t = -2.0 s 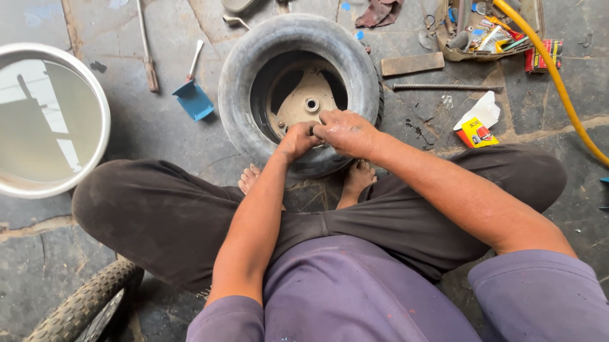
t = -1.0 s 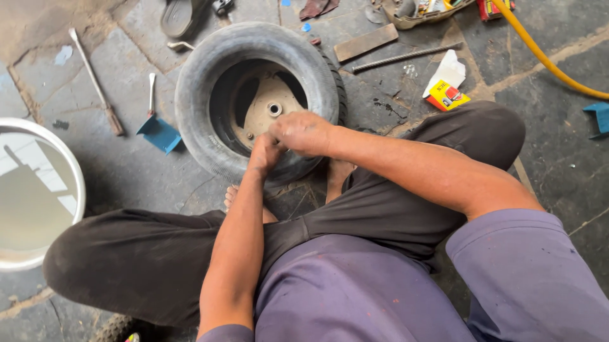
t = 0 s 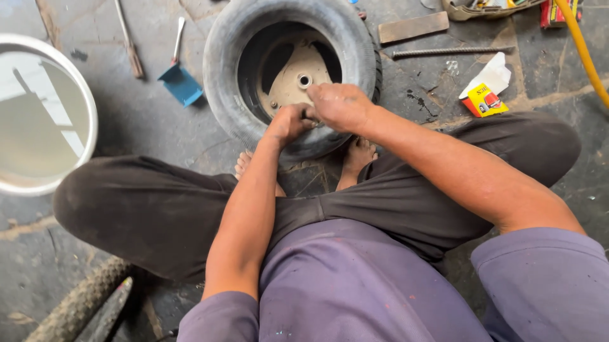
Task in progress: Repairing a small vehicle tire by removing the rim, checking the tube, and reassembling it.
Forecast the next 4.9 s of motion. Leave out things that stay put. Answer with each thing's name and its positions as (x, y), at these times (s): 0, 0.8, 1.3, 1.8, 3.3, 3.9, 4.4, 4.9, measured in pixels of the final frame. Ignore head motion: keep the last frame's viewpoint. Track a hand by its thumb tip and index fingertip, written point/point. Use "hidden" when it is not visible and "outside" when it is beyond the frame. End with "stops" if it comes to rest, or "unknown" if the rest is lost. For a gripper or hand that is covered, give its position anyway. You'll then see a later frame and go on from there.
left hand: (312, 126)/(314, 118) (313, 115)/(316, 105) (317, 112)/(318, 109) (317, 109)/(314, 108) (316, 128)/(313, 118) (316, 128)/(312, 118) (318, 125)/(313, 112) (315, 122)/(315, 114)
right hand: (313, 111)/(316, 100) (320, 101)/(312, 88) (336, 69)/(329, 54) (339, 72)/(336, 58) (329, 110)/(324, 106) (324, 111)/(323, 104) (318, 122)/(311, 115) (313, 123)/(309, 113)

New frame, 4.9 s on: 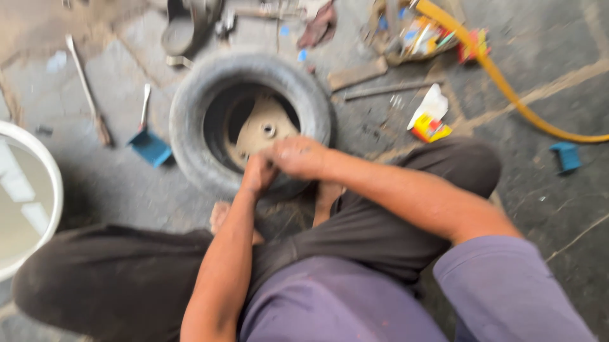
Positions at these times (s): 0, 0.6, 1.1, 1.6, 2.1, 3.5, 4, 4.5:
left hand: (282, 163)/(280, 156) (282, 157)/(281, 150) (282, 155)/(279, 146) (282, 153)/(280, 146) (282, 152)/(281, 147) (264, 128)/(272, 133) (267, 125)/(277, 132) (210, 137)/(169, 136)
right hand: (278, 163)/(272, 154) (281, 157)/(274, 150) (281, 155)/(275, 147) (280, 152)/(275, 144) (283, 154)/(269, 146) (283, 126)/(279, 121) (278, 133)/(285, 125) (480, 14)/(488, 15)

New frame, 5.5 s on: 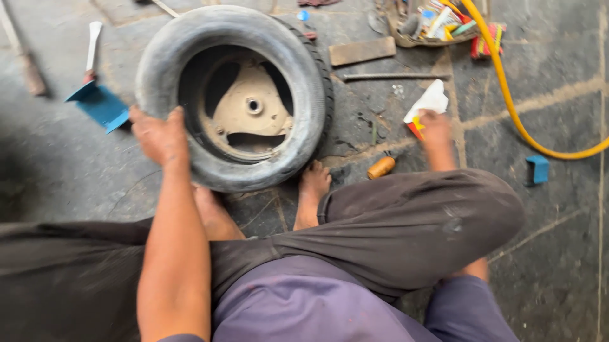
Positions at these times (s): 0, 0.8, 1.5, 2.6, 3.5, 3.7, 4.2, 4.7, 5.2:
grey rubber inner tube: (231, 99) (227, 103) (231, 101) (244, 102) (223, 91) (221, 88) (213, 96) (202, 91) (193, 95)
left hand: (178, 111)/(129, 107) (189, 111)/(137, 108) (190, 103)/(134, 96) (153, 136)/(178, 145) (116, 74)/(115, 84) (166, 98)/(133, 103) (198, 111)/(144, 93) (200, 118)/(150, 104) (189, 116)/(141, 103)
right hand: (421, 112)/(420, 110) (277, 74)/(294, 21) (278, 72)/(296, 23) (272, 67)/(301, 27) (267, 69)/(300, 50) (256, 45)/(271, 12) (248, 65)/(253, 12) (255, 64)/(246, 15) (239, 64)/(233, 9)

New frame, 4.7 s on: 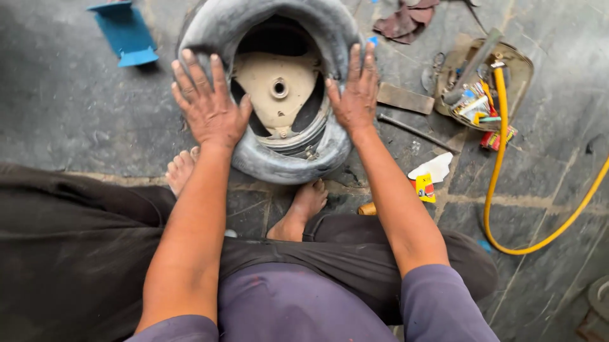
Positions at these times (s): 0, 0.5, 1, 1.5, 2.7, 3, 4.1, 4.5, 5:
grey rubber inner tube: (273, 81) (265, 79) (269, 62) (261, 79) (262, 51) (255, 58) (266, 53) (269, 58) (272, 74)
left hand: (248, 97)/(210, 54) (240, 89)/(204, 49) (185, 46)/(162, 66) (181, 11)/(153, 24) (254, 143)/(236, 145) (250, 147)/(243, 144) (263, 188)/(250, 161) (263, 184)/(254, 161) (264, 187)/(262, 174)
right hand: (328, 81)/(358, 44) (317, 74)/(352, 31) (333, 55)/(348, 37) (320, 99)/(339, 96) (279, 136)/(289, 112) (277, 149)/(283, 118) (285, 109)/(289, 97) (285, 112)/(290, 99) (286, 119)/(288, 106)

